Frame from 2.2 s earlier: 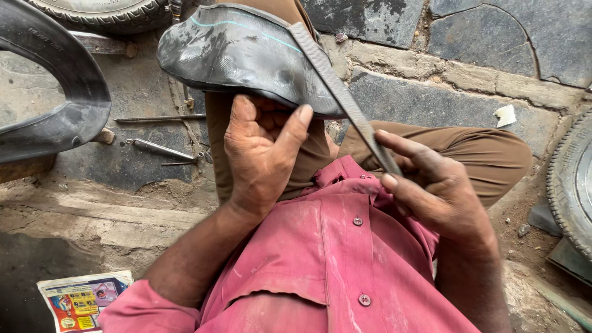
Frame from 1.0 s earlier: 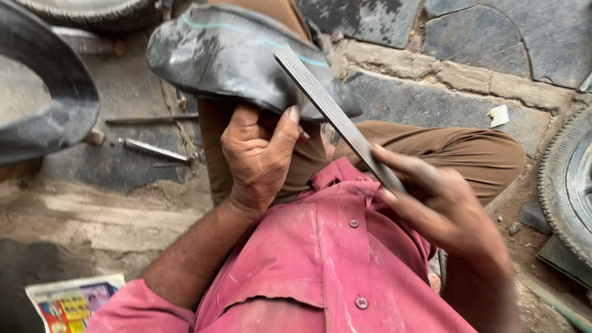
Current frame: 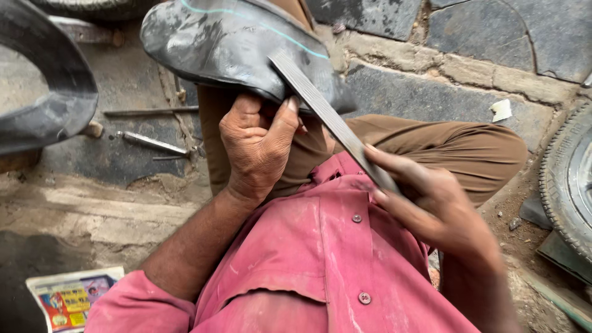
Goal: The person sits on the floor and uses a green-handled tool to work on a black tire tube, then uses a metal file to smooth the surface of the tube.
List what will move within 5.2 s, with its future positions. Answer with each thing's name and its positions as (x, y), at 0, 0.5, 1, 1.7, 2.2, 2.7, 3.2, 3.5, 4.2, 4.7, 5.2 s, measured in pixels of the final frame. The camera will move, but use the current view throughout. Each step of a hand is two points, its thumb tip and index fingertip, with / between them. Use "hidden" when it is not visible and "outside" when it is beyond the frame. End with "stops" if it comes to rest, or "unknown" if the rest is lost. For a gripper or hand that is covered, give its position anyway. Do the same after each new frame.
flat metal file: (339, 127) (324, 103) (320, 92) (342, 122) (333, 117) (312, 98) (311, 90) (327, 114) (344, 115) (349, 128) (346, 122)
black tire tube with blue stripe: (239, 48) (240, 49) (242, 48) (243, 50) (242, 53) (234, 59) (235, 62) (235, 60) (242, 60) (240, 56) (237, 51)
left hand: (294, 104)/(289, 97) (295, 104)/(290, 98) (294, 104)/(290, 100) (296, 109)/(287, 94) (293, 108)/(279, 84) (291, 110)/(274, 85) (287, 113)/(281, 99) (292, 114)/(290, 110) (290, 112)/(283, 100) (290, 110)/(284, 98) (293, 109)/(289, 99)
right hand: (375, 192)/(368, 144) (367, 180)/(361, 131) (364, 173)/(358, 126) (381, 190)/(372, 141) (377, 184)/(369, 135) (365, 174)/(357, 127) (361, 166)/(352, 122) (372, 181)/(363, 135) (382, 184)/(374, 136) (388, 191)/(378, 143) (385, 188)/(376, 139)

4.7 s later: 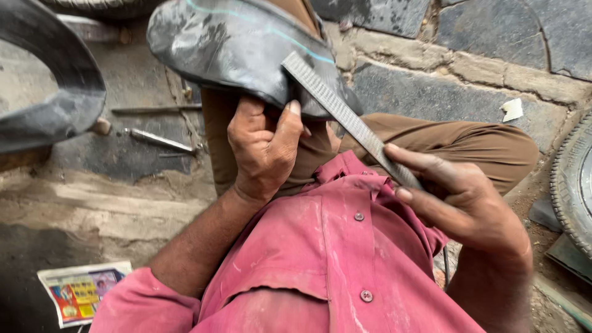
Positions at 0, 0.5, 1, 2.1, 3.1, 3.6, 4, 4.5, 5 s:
flat metal file: (354, 125) (351, 119) (335, 109) (345, 104) (356, 132) (342, 128) (352, 133) (343, 121) (332, 108)
left hand: (295, 107)/(288, 95) (297, 106)/(293, 96) (299, 106)/(296, 94) (301, 108)/(293, 90) (302, 105)/(296, 87) (302, 108)/(286, 86) (300, 106)/(286, 87) (303, 105)/(298, 88) (302, 104)/(297, 89)
right hand: (393, 190)/(384, 141) (390, 186)/(381, 137) (379, 180)/(372, 130) (387, 177)/(380, 129) (392, 196)/(382, 147) (382, 191)/(373, 143) (391, 197)/(379, 148) (387, 189)/(377, 141) (377, 181)/(369, 134)

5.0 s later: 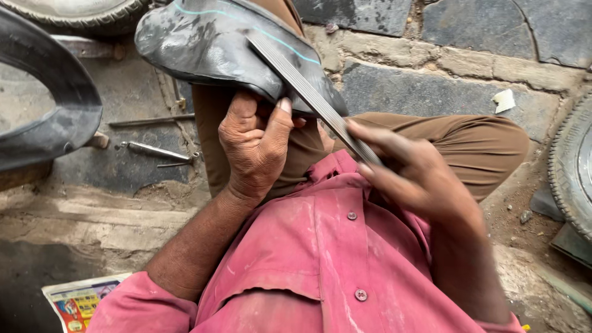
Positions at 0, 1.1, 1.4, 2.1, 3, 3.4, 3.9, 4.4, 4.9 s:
flat metal file: (318, 104) (322, 102) (307, 86) (335, 123) (352, 73) (367, 77) (398, 76) (311, 88) (323, 100)
black tire tube with blue stripe: (233, 50) (233, 56) (230, 52) (226, 56) (239, 57) (239, 55) (235, 60) (227, 58) (223, 57)
left hand: (288, 102)/(282, 86) (288, 107)/(278, 89) (289, 106)/(282, 91) (287, 109)/(274, 92) (267, 108)/(259, 94) (269, 109)/(256, 89) (274, 108)/(262, 89) (275, 109)/(269, 91) (280, 109)/(274, 96)
right hand: (367, 173)/(357, 127) (368, 170)/(357, 124) (353, 161)/(345, 115) (377, 183)/(364, 134) (386, 139)/(364, 107) (413, 145)/(369, 122) (401, 169)/(380, 127) (355, 167)/(353, 113) (360, 164)/(349, 109)

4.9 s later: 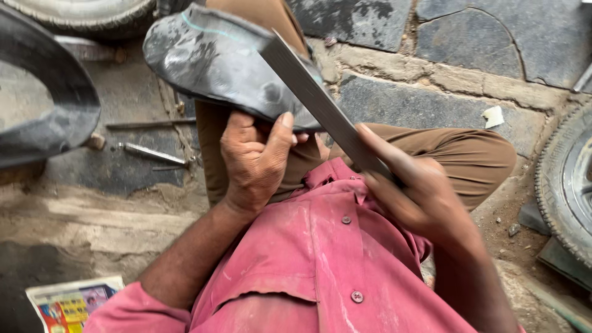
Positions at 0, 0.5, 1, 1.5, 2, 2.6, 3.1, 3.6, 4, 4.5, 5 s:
flat metal file: (329, 113) (334, 120) (325, 114) (310, 92) (310, 86) (336, 120) (334, 127) (329, 116) (325, 123) (313, 113) (308, 93)
left hand: (287, 119)/(283, 107) (290, 118)/(284, 101) (294, 115)/(294, 101) (295, 115)/(295, 101) (295, 115)/(295, 104) (297, 117)/(297, 109) (294, 114)/(296, 111) (294, 113)/(296, 112) (293, 114)/(294, 110) (294, 116)/(294, 114) (293, 115)/(291, 107)
right hand: (363, 175)/(355, 123) (365, 176)/(361, 123) (357, 175)/(355, 121) (349, 162)/(348, 111) (347, 153)/(345, 102) (363, 175)/(361, 124) (366, 182)/(363, 131) (358, 172)/(358, 121) (359, 176)/(359, 127) (351, 170)/(347, 123) (345, 156)/(344, 107)

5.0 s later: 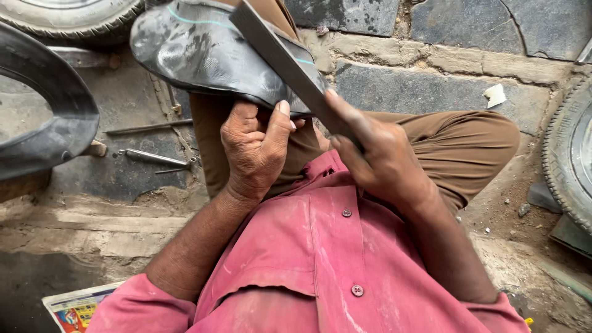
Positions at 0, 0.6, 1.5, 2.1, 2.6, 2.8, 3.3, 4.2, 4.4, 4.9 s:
flat metal file: (300, 81) (321, 95) (319, 91) (328, 112) (321, 99) (306, 53) (394, 104) (309, 60) (305, 66) (305, 88)
black tire tube with blue stripe: (227, 55) (233, 58) (237, 52) (232, 46) (234, 46) (232, 55) (239, 54) (232, 55) (231, 59) (225, 64)
left hand: (286, 106)/(284, 97) (288, 106)/(285, 94) (291, 103)/(288, 95) (290, 101)/(290, 94) (288, 103)/(287, 96) (281, 103)/(278, 95) (277, 101)/(268, 85) (275, 107)/(277, 98) (279, 110)/(281, 102) (279, 113)/(276, 100)
right hand: (342, 145)/(338, 94) (356, 155)/(352, 105) (357, 152)/(352, 101) (359, 164)/(358, 113) (357, 156)/(353, 107) (342, 120)/(339, 68) (422, 151)/(387, 108) (345, 137)/(348, 80) (349, 142)/(348, 87) (351, 152)/(340, 99)

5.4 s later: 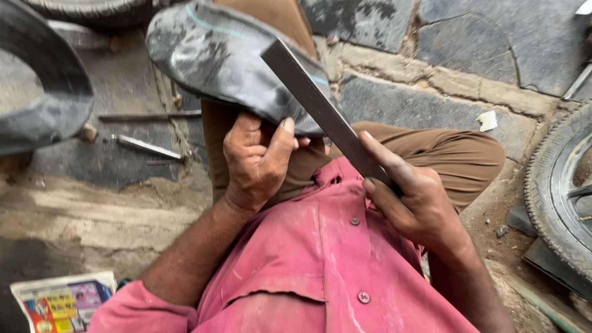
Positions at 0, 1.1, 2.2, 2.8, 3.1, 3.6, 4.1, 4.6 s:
flat metal file: (331, 120) (301, 81) (337, 123) (314, 99) (391, 82) (388, 108) (392, 99) (394, 83)
black tire tube with blue stripe: (240, 68) (243, 64) (247, 59) (253, 62) (260, 57) stops
left hand: (289, 123)/(288, 109) (292, 120)/(292, 106) (294, 118)/(295, 108) (297, 119)/(296, 109) (294, 140)/(294, 143) (436, 293)/(477, 258) (436, 300)/(433, 284) (280, 148)/(278, 117)
right hand: (361, 177)/(360, 126) (350, 157)/(348, 105) (372, 181)/(371, 130) (357, 161)/(358, 110) (391, 124)/(391, 92) (377, 116)/(380, 114) (376, 111)/(383, 111) (386, 108)/(386, 87)

